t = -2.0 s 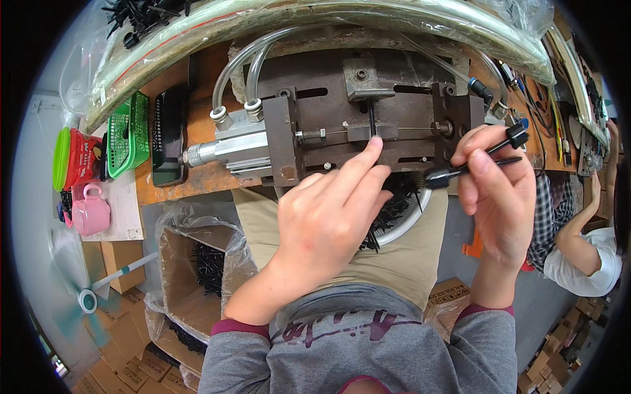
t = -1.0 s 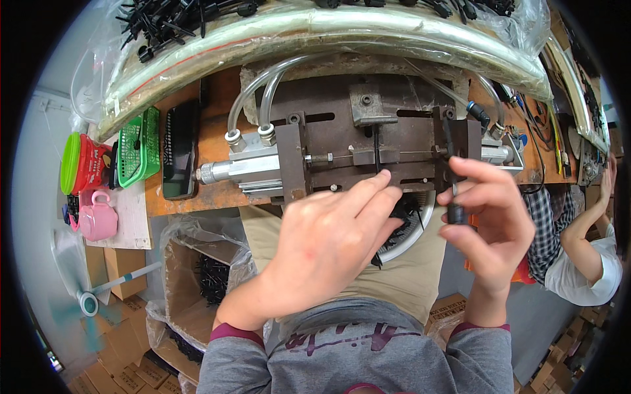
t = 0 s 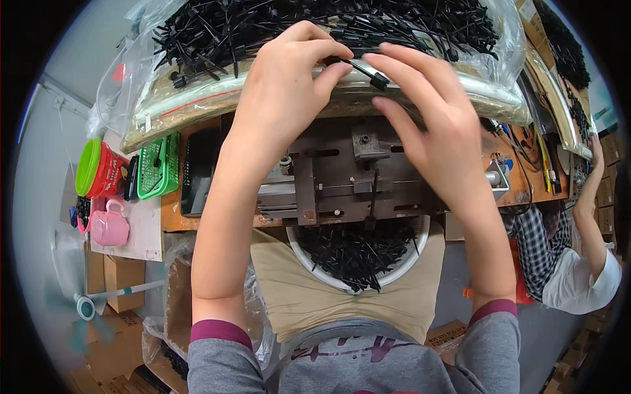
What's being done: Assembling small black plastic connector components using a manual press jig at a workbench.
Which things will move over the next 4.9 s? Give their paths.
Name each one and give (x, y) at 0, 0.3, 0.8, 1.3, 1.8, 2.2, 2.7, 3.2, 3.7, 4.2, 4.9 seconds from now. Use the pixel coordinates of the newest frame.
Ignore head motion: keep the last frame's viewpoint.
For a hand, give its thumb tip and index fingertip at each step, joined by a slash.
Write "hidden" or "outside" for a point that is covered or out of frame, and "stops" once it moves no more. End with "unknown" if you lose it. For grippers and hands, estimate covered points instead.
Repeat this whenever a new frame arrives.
black plastic stem connector: (363, 71) (313, 85) (333, 159) (367, 180) (372, 174) (371, 172) hidden hidden hidden hidden hidden
black plastic stem connector: hidden (393, 152) (372, 175) hidden hidden hidden hidden hidden hidden hidden hidden
bunch of black plastic connectors: hidden hidden hidden hidden (373, 25) (418, 6) (440, 106) (460, 164) (454, 189) (451, 204) (462, 222)
black plastic stem connector: hidden hidden hidden hidden hidden hidden (374, 170) (366, 183) (371, 176) (369, 174) hidden
left hand: (345, 65)/(344, 49) (321, 117)/(318, 80) (345, 215)/(339, 179) (369, 245)/(374, 220) (374, 232)/(375, 216) (373, 234)/(375, 218) (361, 210)/(351, 151) (362, 230)/(374, 211) (366, 230)/(377, 210) (369, 231)/(372, 214) (373, 251)/(378, 228)
right hand: (385, 97)/(377, 69) (383, 198)/(397, 173) (373, 231)/(379, 218) (400, 58)/(400, 35) (383, 43)/(383, 23) outside (438, 108)/(415, 93) (467, 163)/(454, 149) (459, 190)/(447, 176) (448, 209)/(440, 194) (443, 227)/(449, 218)

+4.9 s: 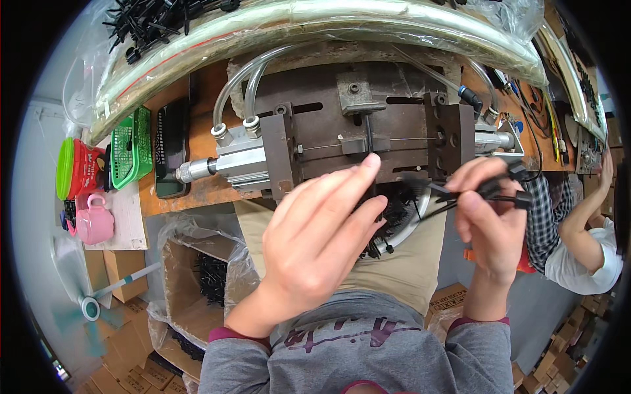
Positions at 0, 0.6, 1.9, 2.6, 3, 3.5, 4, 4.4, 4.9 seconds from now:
bunch of black plastic connectors: (480, 192) (469, 209) (450, 186) (485, 216) (439, 201) (474, 198) hidden hidden hidden
black plastic stem connector: hidden hidden hidden (365, 133) (367, 151) hidden hidden hidden hidden
black plastic stem connector: hidden hidden hidden hidden (424, 241) (366, 134) (367, 151) hidden hidden
black plastic stem connector: hidden hidden hidden hidden hidden hidden (413, 231) (367, 137) (361, 134)
black plastic stem connector: hidden hidden hidden hidden hidden hidden (450, 171) (480, 172) (469, 179)
left hand: (370, 224)/(376, 198) (368, 200)/(372, 178) (402, 229)/(404, 201) (375, 199)/(373, 177) (411, 288)/(422, 245) (364, 201)/(367, 179) (402, 272)/(412, 234) (373, 204)/(372, 183) (387, 207)/(381, 169)
right hand: (457, 196)/(463, 186) (440, 193)/(457, 179) (432, 183)/(436, 160) (453, 203)/(473, 187) (420, 209)/(420, 174) (463, 173)/(476, 154) (415, 205)/(429, 190) (446, 203)/(484, 150) (443, 213)/(468, 183)

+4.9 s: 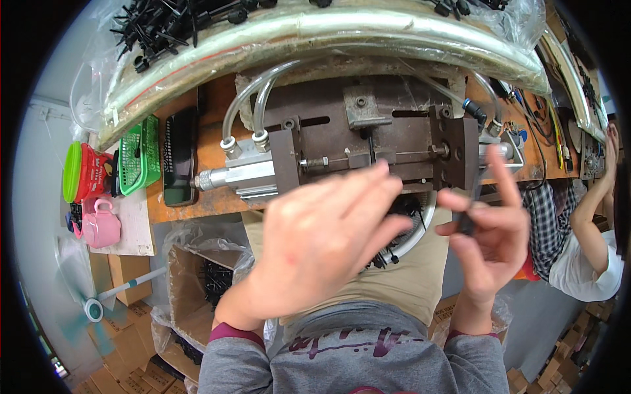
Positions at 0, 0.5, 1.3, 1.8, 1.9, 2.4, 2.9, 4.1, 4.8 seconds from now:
black plastic stem connector: (473, 197) (374, 151) hidden hidden hidden hidden hidden hidden hidden
black plastic stem connector: hidden outside (378, 152) (377, 145) (375, 145) (375, 145) hidden hidden hidden
bunch of black plastic connectors: hidden hidden hidden outside outside outside (478, 75) (478, 197) (435, 229)
left hand: (394, 224)/(390, 187) (347, 3)/outside (381, 230)/(388, 201) (384, 213)/(380, 195) (385, 213)/(381, 197) (381, 212)/(378, 198) (364, 210)/(326, 131) (377, 233)/(383, 207) (407, 255)/(405, 221)
right hand: (448, 229)/(473, 201) (386, 214)/(386, 203) outside outside outside outside (426, 104)/(426, 90) (456, 186)/(452, 165) (413, 228)/(408, 195)

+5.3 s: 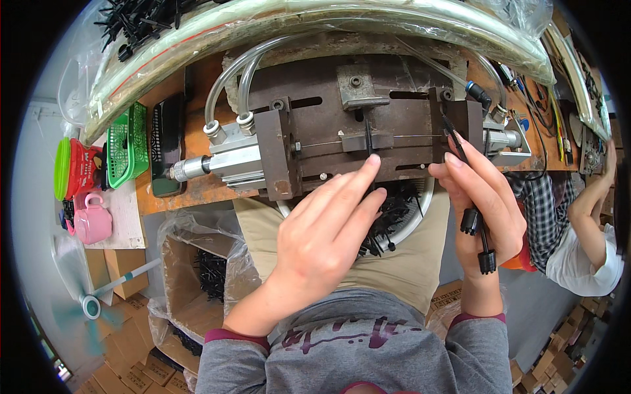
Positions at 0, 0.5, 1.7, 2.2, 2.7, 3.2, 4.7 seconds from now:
bunch of black plastic connectors: (471, 202) (467, 204) (491, 207) hidden hidden hidden hidden
black plastic stem connector: hidden hidden (367, 136) (369, 150) hidden hidden hidden
black plastic stem connector: hidden hidden hidden (420, 246) (367, 132) hidden hidden
black plastic stem connector: hidden hidden hidden (467, 160) (498, 171) (432, 184) hidden
left hand: (367, 215)/(375, 190) (386, 222)/(386, 191) (365, 203)/(372, 180) (406, 280)/(417, 244) (365, 206)/(372, 183) (371, 114)/(386, 79) (358, 218)/(369, 189)
right hand: (457, 179)/(447, 152) (443, 191)/(442, 181) (463, 194)/(480, 182) (427, 197)/(430, 170) (500, 215)/(503, 133) (419, 215)/(434, 195) outside

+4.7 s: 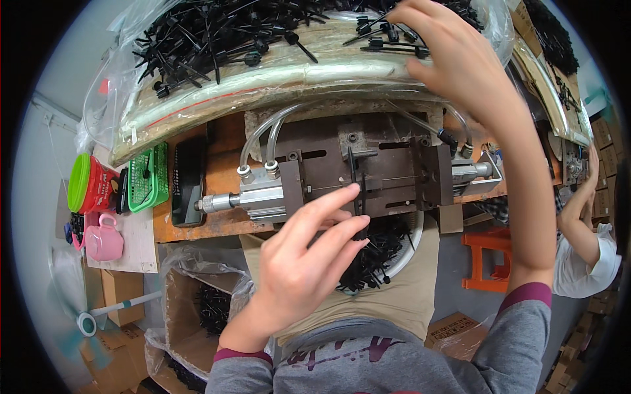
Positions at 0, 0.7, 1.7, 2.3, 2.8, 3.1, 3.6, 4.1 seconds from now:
bunch of black plastic connectors: (392, 37) (352, 22) (402, 238) (456, 209) (438, 216) (449, 196) (461, 203) (404, 228)
black plastic stem connector: hidden hidden (366, 209) (360, 179) (360, 202) hidden hidden hidden
black plastic stem connector: hidden hidden hidden (434, 225) (393, 250) (354, 237) (358, 177) (357, 190)
left hand: (354, 244)/(361, 219) (365, 233)/(365, 217) (360, 252)/(365, 226) (362, 236)/(365, 216) (396, 274)/(391, 244) (366, 288)/(347, 247) (363, 235)/(365, 216) (400, 255)/(396, 228)
right hand: (407, 40)/(394, 13) (358, 34)/(351, 20) (379, 243)/(375, 230) (447, 203)/(453, 198) (416, 217)/(418, 211) (453, 198)/(445, 180) (463, 206)/(456, 185) (406, 235)/(393, 215)

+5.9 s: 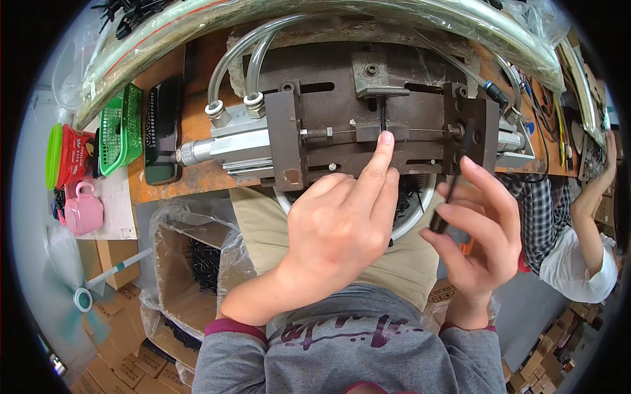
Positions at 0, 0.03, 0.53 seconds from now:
black plastic stem connector: (451, 189) (445, 188) (384, 140)
left hand: (379, 197)/(385, 175) (379, 197)/(385, 175) (359, 274)/(366, 255)
right hand: (422, 231)/(449, 202) (422, 226)/(437, 205) (394, 192)/(392, 175)

